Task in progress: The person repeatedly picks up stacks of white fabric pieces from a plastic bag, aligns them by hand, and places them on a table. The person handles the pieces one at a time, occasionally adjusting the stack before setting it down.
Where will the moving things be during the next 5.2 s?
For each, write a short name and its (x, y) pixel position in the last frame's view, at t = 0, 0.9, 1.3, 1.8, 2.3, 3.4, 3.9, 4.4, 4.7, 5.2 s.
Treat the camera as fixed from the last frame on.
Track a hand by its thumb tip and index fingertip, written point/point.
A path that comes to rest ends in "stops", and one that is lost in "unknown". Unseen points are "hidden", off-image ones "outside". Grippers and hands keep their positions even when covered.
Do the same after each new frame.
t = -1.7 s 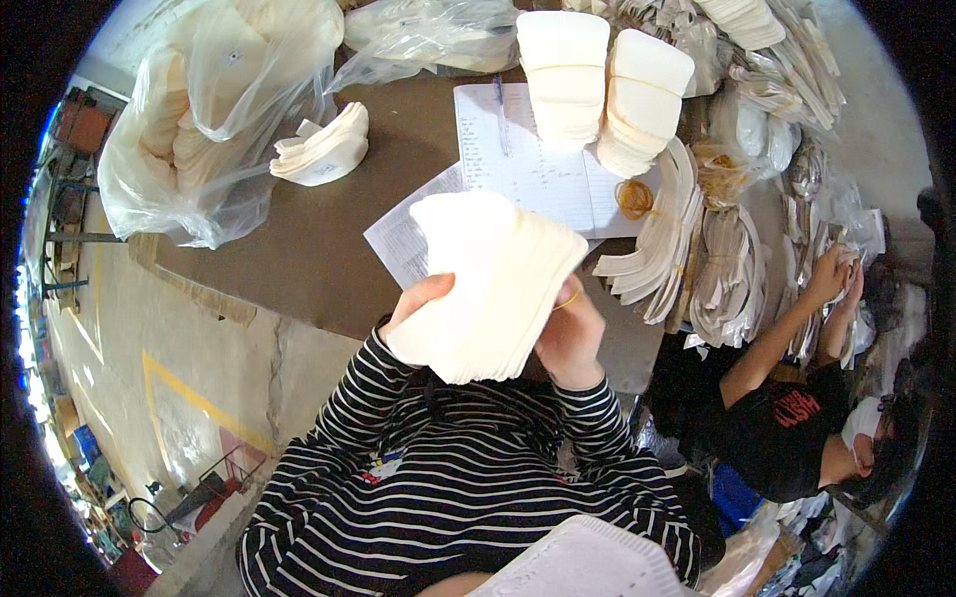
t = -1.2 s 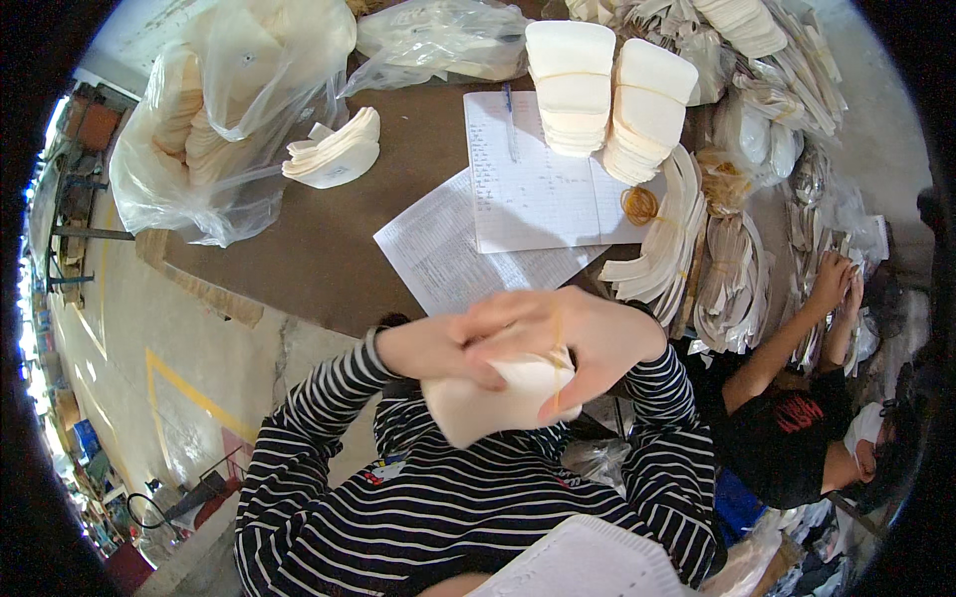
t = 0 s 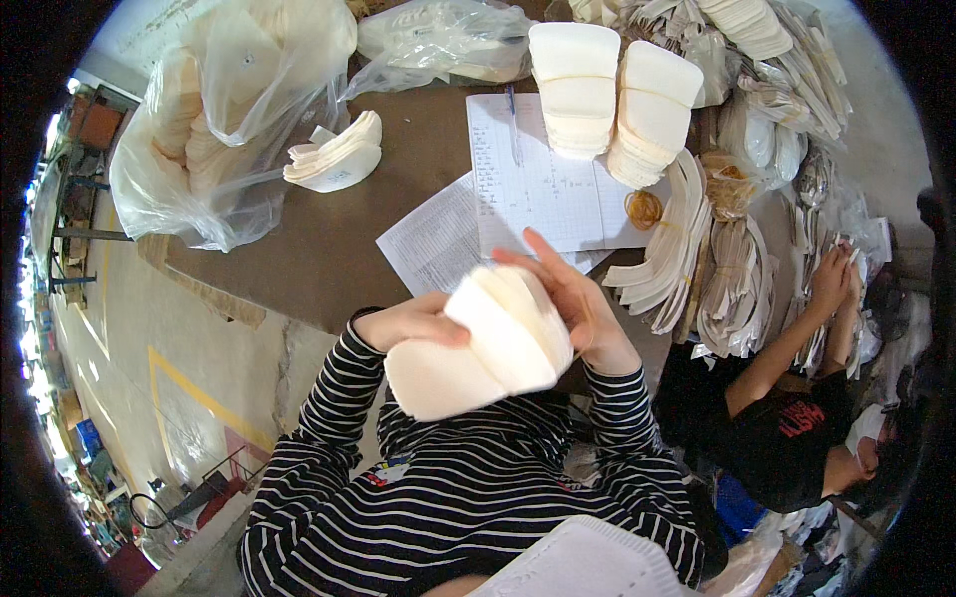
banded stack of white fabric pieces: (478, 346) (553, 282) (497, 258) (706, 191) (666, 69) stops
small stack of white fabric pieces: (336, 154) (336, 154) (336, 154) (336, 154) (336, 154) (533, 213) (543, 215) (528, 218) stops
thick stack of white fabric pieces: hidden hidden hidden hidden hidden hidden hidden hidden (226, 124) (258, 131)
yellow rubber band: (587, 313) (500, 286) hidden hidden hidden hidden hidden hidden hidden hidden
left hand: (469, 324)/(492, 321) (520, 310)/(516, 263) (469, 262)/(486, 247) (435, 267)/(467, 277) (406, 268)/(417, 254) (357, 197)/(343, 170) (281, 43)/(245, 42) (247, 94)/(227, 85) (239, 142)/(197, 131) (261, 139)/(239, 135)
right hand: (575, 343)/(520, 234) (510, 319)/(502, 306) (563, 291)/(596, 237) (767, 175)/(722, 140) (696, 67)/(713, 63) (553, 222)/(575, 193) (559, 225)/(585, 198) (544, 226)/(565, 197) (541, 224)/(562, 195) (548, 220)/(572, 194)

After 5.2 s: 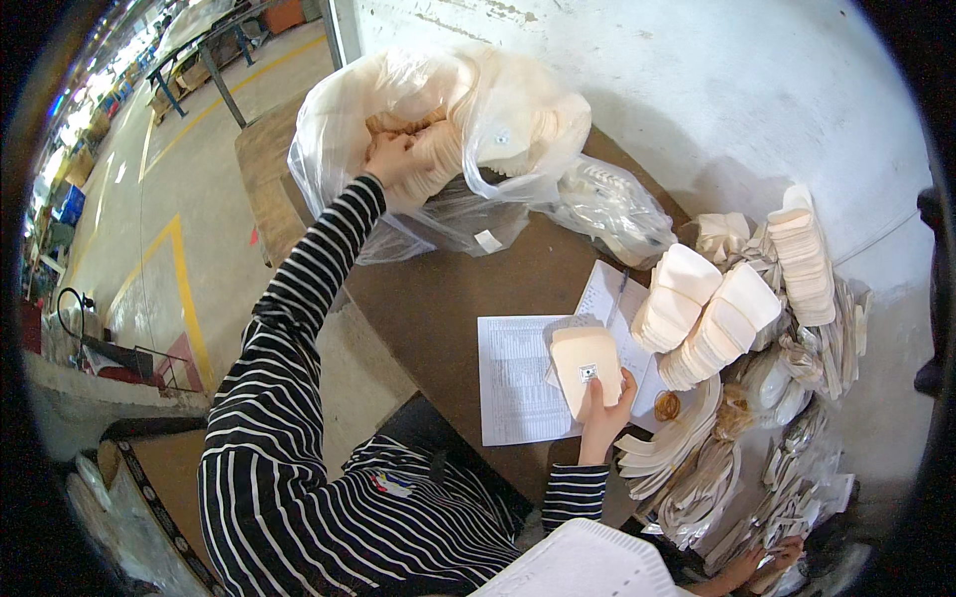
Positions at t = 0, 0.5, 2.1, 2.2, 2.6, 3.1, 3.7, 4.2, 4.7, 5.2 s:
small stack of white fabric pieces: (586, 369) (606, 378) (585, 378) (585, 373) (578, 324) stops
thick stack of white fabric pieces: (427, 157) (424, 161) (440, 273) (445, 283) (516, 356) (539, 413) (527, 415) stops
left hand: (428, 165)/(409, 145) (439, 189)/(398, 158) (424, 290)/(427, 271) (433, 310)/(436, 287) (516, 415)/(533, 372) (503, 430)/(540, 367) (500, 428)/(526, 356) (493, 435)/(516, 361) (491, 430)/(505, 376) (482, 425)/(501, 383)
right hand: (596, 379)/(621, 369) (614, 392)/(637, 382) (597, 386)/(622, 369) (598, 383)/(622, 366) (532, 390)/(571, 357) (539, 445)/(587, 402) (525, 450)/(569, 411) (525, 442)/(580, 405) (521, 442)/(570, 410) (520, 444)/(567, 410)

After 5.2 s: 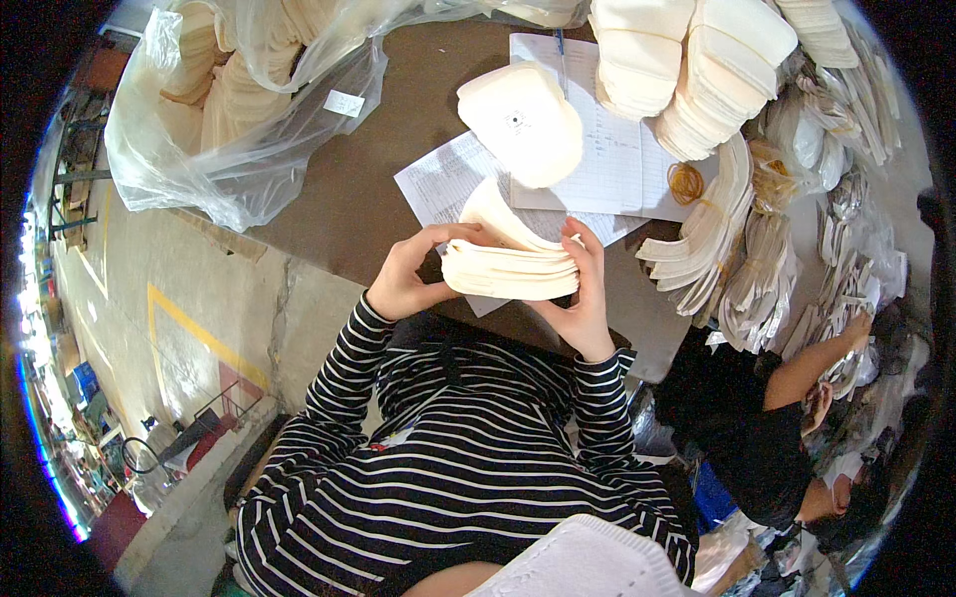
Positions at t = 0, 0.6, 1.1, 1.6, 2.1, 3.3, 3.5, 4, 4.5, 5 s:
thick stack of white fabric pieces: (509, 257) (508, 257) (502, 263) (504, 252) (502, 263) (509, 267) (516, 282) (517, 254) stops
left hand: (469, 295)/(464, 238) (467, 290)/(462, 230) (467, 296)/(464, 252) (472, 275)/(449, 202) (474, 285)/(449, 238) (478, 290)/(479, 229) (516, 307)/(507, 236) (489, 295)/(471, 256) (468, 269)/(476, 264) (486, 284)/(480, 263)
right hand: (525, 293)/(560, 234) (525, 294)/(554, 238) (525, 299)/(555, 241) (520, 298)/(568, 225) (525, 311)/(580, 224) (529, 295)/(542, 229) (537, 300)/(544, 241) (529, 292)/(548, 227) stops

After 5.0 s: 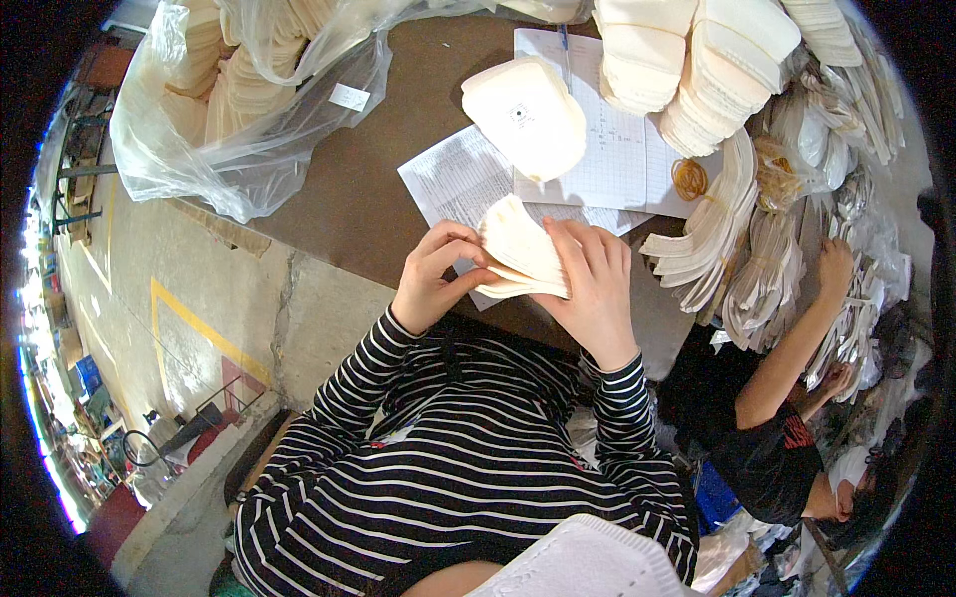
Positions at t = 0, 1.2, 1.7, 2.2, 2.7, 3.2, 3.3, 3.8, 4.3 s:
left hand: (489, 277)/(483, 256) (473, 260)/(472, 246) (471, 260)/(470, 243) (483, 269)/(477, 242) (484, 264)/(482, 238) (482, 258)/(481, 219) (483, 259)/(481, 222) (489, 264)/(494, 230) (487, 274)/(487, 233)
right hand: (536, 289)/(551, 222) (531, 288)/(549, 229) (532, 290)/(551, 224) (533, 292)/(550, 223) (527, 303)/(552, 224) (542, 279)/(554, 222) (551, 269)/(553, 223) (553, 261)/(551, 228) (555, 260)/(553, 231)

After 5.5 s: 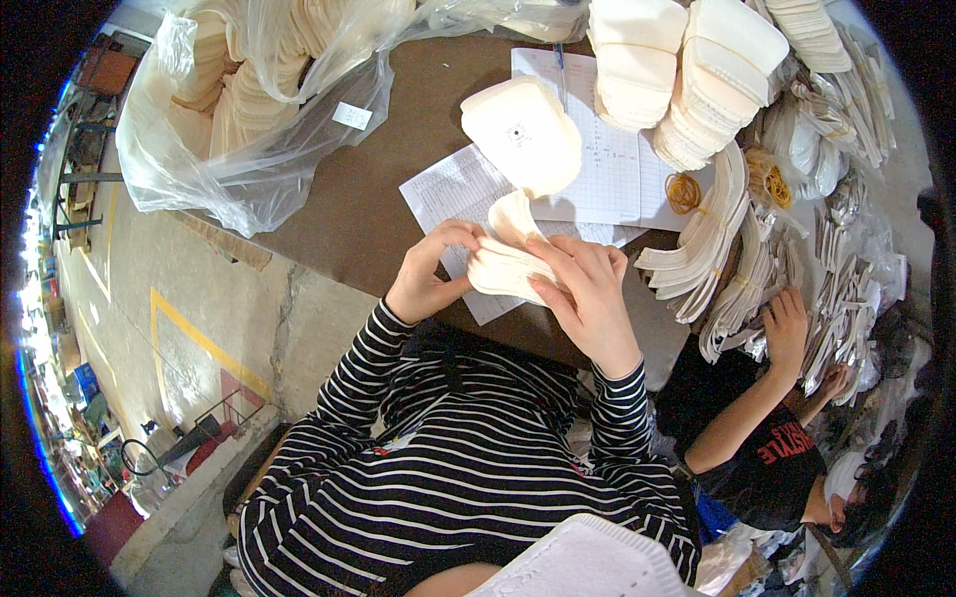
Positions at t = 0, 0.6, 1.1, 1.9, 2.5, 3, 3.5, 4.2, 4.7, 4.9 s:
small stack of white fabric pieces: (521, 134) (521, 134) (521, 134) (521, 134) (523, 135) (536, 120) stops
thick stack of white fabric pieces: (511, 260) (515, 268) (535, 274) (519, 278) (511, 259) stops
left hand: (482, 281)/(488, 244) (489, 288)/(495, 236) (504, 301)/(512, 220) (477, 276)/(486, 226) (500, 146)/(486, 96) (489, 187)/(478, 109) (487, 176)/(460, 122) (467, 166)/(458, 133) (473, 178)/(467, 129) (475, 176)/(460, 131)
right hand: (537, 286)/(534, 239) (544, 267)/(537, 239) (544, 304)/(590, 229) (559, 308)/(574, 262) (560, 182)/(584, 141) (540, 199)/(549, 153) (550, 185)/(565, 138) (544, 194)/(556, 141) (547, 187)/(548, 133) (554, 193)/(559, 134)

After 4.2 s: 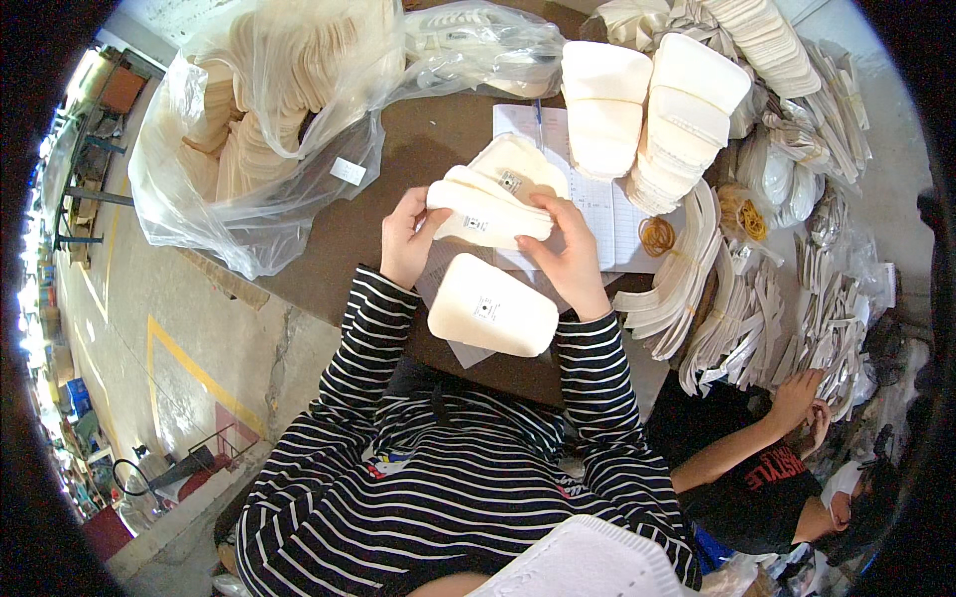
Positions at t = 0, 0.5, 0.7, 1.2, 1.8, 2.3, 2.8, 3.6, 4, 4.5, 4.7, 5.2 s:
thick stack of white fabric pieces: (491, 306) (491, 306) (491, 306) (491, 306) (495, 325) (490, 313) (489, 336) (514, 288) (482, 276) (468, 289) stops
thin stack of white fabric pieces: (487, 210) (486, 216) (486, 212) (501, 224) (494, 315) hidden hidden hidden hidden hidden hidden hidden
left hand: (452, 220)/(444, 188) (458, 231)/(451, 185) (458, 230)/(445, 187) (472, 239)/(460, 190) (453, 303)/(452, 273) (458, 311)/(449, 264) (458, 370)/(471, 276) (441, 297)/(431, 265) (442, 263)/(477, 251) (473, 279)/(493, 264) (468, 277)/(491, 264) (460, 272)/(488, 263)
right hand: (523, 245)/(533, 195) (525, 239)/(524, 188) (531, 244)/(534, 189) (531, 245)/(557, 195) (534, 332)/(552, 297) (523, 327)/(540, 286) (510, 381)/(523, 302) (514, 322)/(559, 276) (468, 332)/(525, 264) (502, 304)/(508, 282) (501, 303)/(508, 281) (513, 303)/(514, 289)

